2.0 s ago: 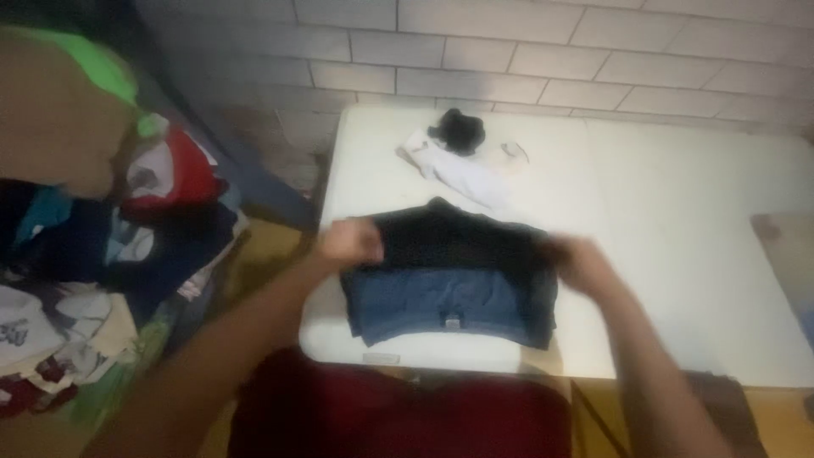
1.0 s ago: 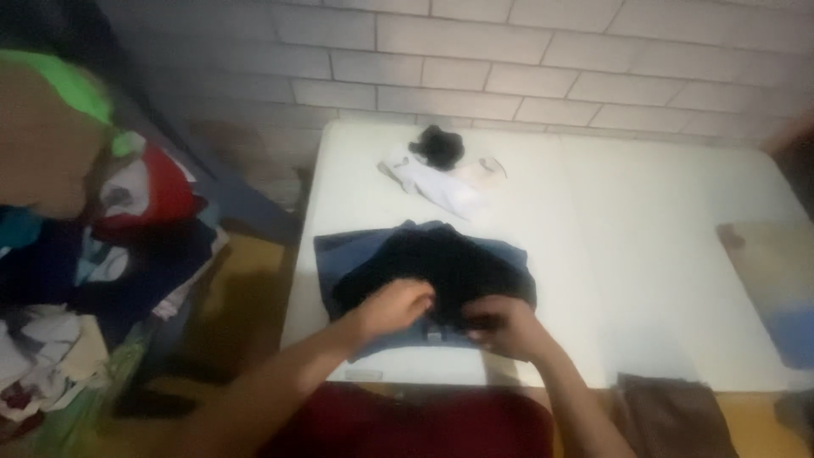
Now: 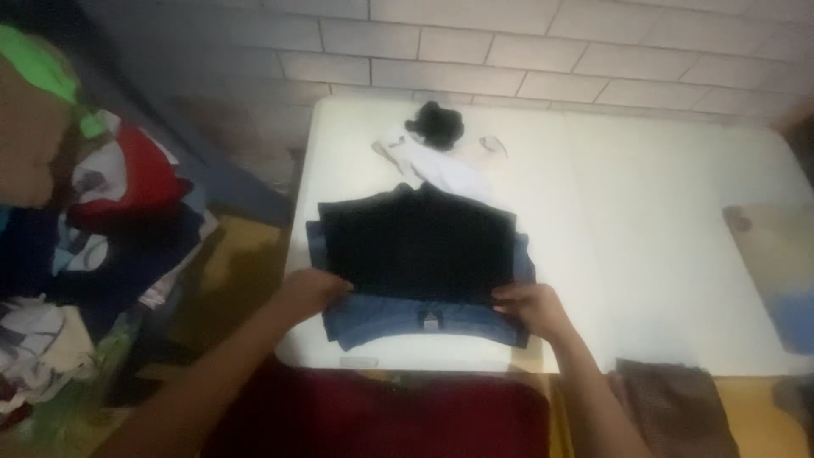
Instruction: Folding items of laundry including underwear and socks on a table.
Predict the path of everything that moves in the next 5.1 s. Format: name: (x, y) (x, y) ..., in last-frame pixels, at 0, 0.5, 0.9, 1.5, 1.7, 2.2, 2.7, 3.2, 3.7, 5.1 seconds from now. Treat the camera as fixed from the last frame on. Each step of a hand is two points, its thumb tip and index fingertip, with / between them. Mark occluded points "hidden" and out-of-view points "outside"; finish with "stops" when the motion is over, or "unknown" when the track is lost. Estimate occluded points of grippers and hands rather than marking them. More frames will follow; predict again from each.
black boxer briefs: (421, 247) (426, 245) (426, 245) (418, 250) (419, 248) (420, 256) (419, 267) (417, 260) (427, 261) (417, 267)
left hand: (338, 294)/(348, 291) (344, 276)/(344, 274) (353, 277)/(341, 269) (400, 297)/(402, 282) (394, 278)/(389, 276) (354, 274)/(362, 270) (369, 284)/(370, 282) (418, 294)/(431, 285) (422, 296)/(433, 287) (349, 250)/(331, 245)
right hand: (501, 306)/(496, 295) (501, 290)/(508, 295) (496, 289)/(506, 287) (429, 299)/(422, 281) (440, 284)/(439, 275) (467, 286)/(463, 278) (465, 308)/(460, 281) (428, 228)/(436, 207) (427, 244)/(410, 223) (442, 277)/(439, 253)

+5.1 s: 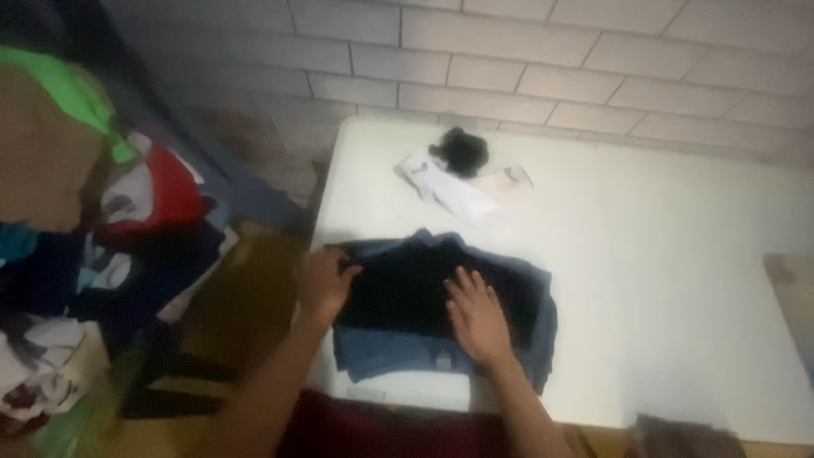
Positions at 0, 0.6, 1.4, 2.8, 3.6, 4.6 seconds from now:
left hand: (358, 271)/(340, 264) (343, 263)/(336, 271) (359, 340)/(355, 301) (369, 282)/(368, 282) (351, 310)/(369, 297) (422, 323)/(432, 301)
right hand: (451, 305)/(450, 280) (439, 316)/(444, 281) (440, 314)/(445, 280) (438, 316)/(443, 281) (484, 331)/(469, 315) (440, 322)/(440, 291)

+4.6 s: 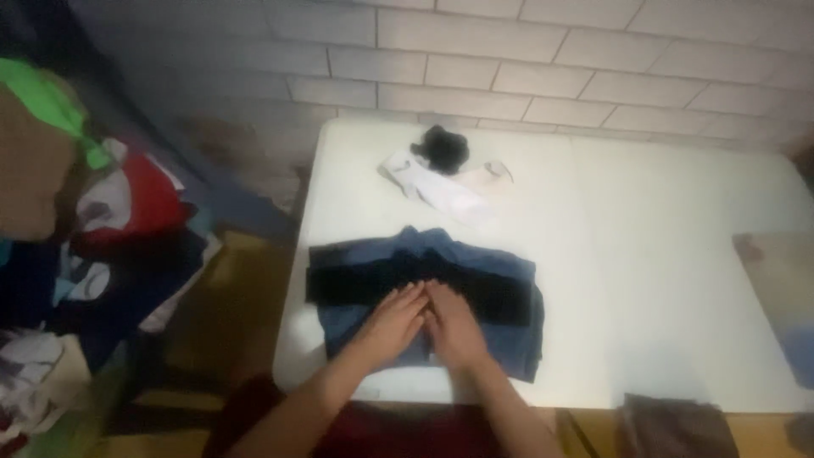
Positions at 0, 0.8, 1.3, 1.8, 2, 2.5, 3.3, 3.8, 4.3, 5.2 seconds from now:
black boxer briefs: (420, 280) (425, 276) (448, 325) (455, 289) (437, 304) (382, 314) (409, 315) (412, 299) (429, 270) (447, 276)
left hand: (416, 318)/(424, 296) (406, 294)/(407, 279) (427, 355)/(465, 313) (415, 310)/(412, 299) (376, 308)/(368, 296) (402, 251)/(417, 281) (395, 300)/(392, 295) (419, 290)/(421, 280) (415, 261)/(396, 247) (452, 266)/(435, 274)
right hand: (433, 316)/(432, 285) (503, 293)/(503, 284) (531, 247)/(528, 244) (564, 235)/(565, 234) (530, 274)/(535, 278) (401, 298)/(402, 288) (435, 288)/(440, 283) (443, 271)/(438, 254) (459, 237)/(463, 211) (494, 224)/(473, 233)

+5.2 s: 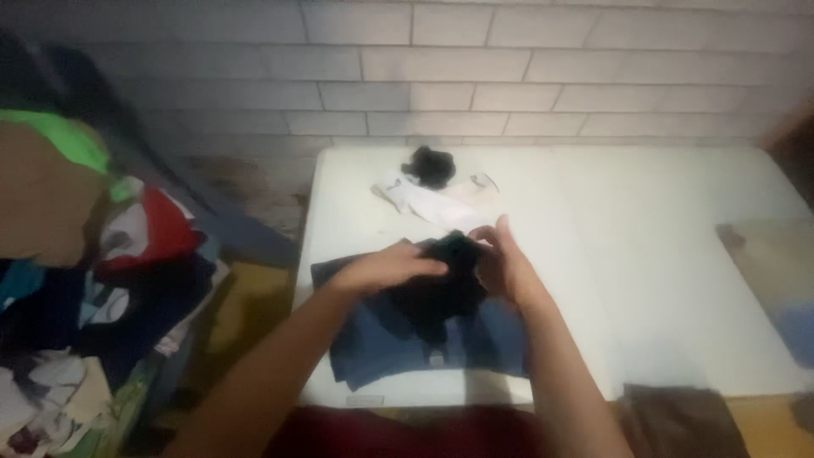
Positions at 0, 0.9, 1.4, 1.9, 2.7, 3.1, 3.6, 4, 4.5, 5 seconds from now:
black boxer briefs: (443, 282) (450, 276) (448, 272) (456, 277) (448, 267) (438, 270) (443, 273) (444, 275) (458, 271) (477, 341)
left hand: (447, 272)/(432, 282) (446, 281)/(447, 265) (444, 289)/(445, 261) (453, 280)/(462, 261) (435, 268)/(432, 261) (418, 259)/(407, 251) (420, 278)/(407, 267) (421, 284)/(414, 254) (424, 275)/(425, 249) (468, 370)/(481, 337)
right hand: (484, 230)/(466, 240) (478, 275)/(478, 278) (458, 289)/(472, 280) (451, 287)/(449, 284) (465, 280)/(456, 271) (456, 281)/(452, 271) (449, 281)/(473, 267) (456, 285)/(483, 260) (489, 279)/(506, 238) (461, 298)/(452, 283)

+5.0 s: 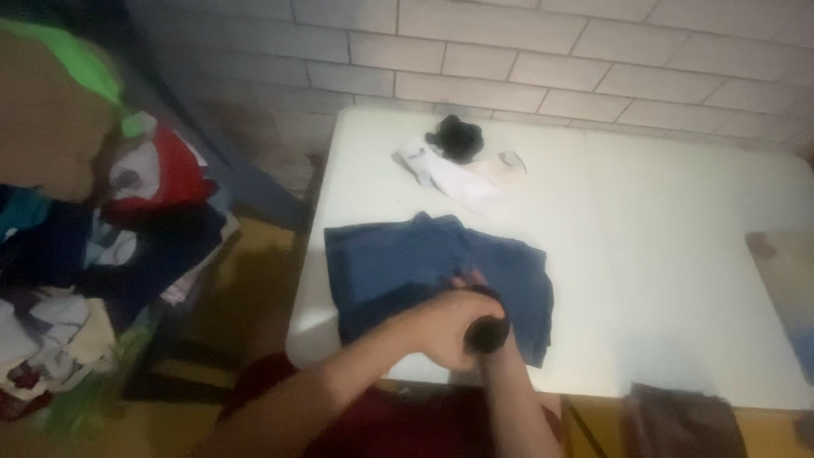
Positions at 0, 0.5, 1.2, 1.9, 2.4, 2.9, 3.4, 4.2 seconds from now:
black boxer briefs: (486, 328) (453, 259) (452, 261) (432, 243) (433, 251) (422, 253) (446, 253) (467, 263)
left hand: (479, 358)/(495, 326) (448, 253)/(435, 234) (430, 256)/(419, 242) (448, 257)/(435, 245) (445, 264)/(428, 245) (425, 243)/(433, 244) (444, 243)/(424, 217) (443, 258)/(447, 233)
right hand: (470, 283)/(462, 267) (485, 273)/(458, 260) (475, 270)/(492, 269) (461, 256)/(475, 244) (448, 278)/(456, 273) (443, 284)/(451, 257) (459, 273)/(465, 264) (481, 259)/(497, 237)

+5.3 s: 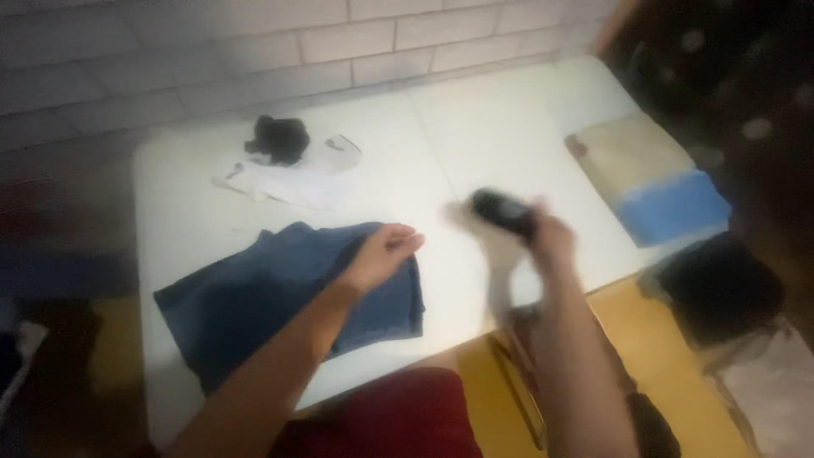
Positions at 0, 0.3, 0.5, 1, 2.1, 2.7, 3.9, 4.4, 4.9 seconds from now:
black boxer briefs: (504, 212) (604, 222) (588, 230) (568, 210) (560, 249) stops
blue boxer briefs: (293, 299) (293, 299) (293, 299) (293, 299) (287, 312) (286, 295) (259, 158) (251, 216) (253, 229)
left hand: (423, 245)/(412, 231) (406, 255)/(408, 247) (384, 254)/(386, 245) (313, 246)/(320, 239) (297, 353)/(300, 355) (206, 342)/(221, 341) (144, 229)/(146, 197) (86, 221)/(82, 208) (19, 247)/(17, 197)
right hand: (526, 227)/(531, 215) (622, 225)/(623, 225) (600, 252)/(618, 252) (568, 220)/(585, 216) (332, 350)/(320, 341) (390, 283)/(389, 284) (358, 189)/(367, 178) (367, 174)/(378, 180) (384, 179)/(382, 169)

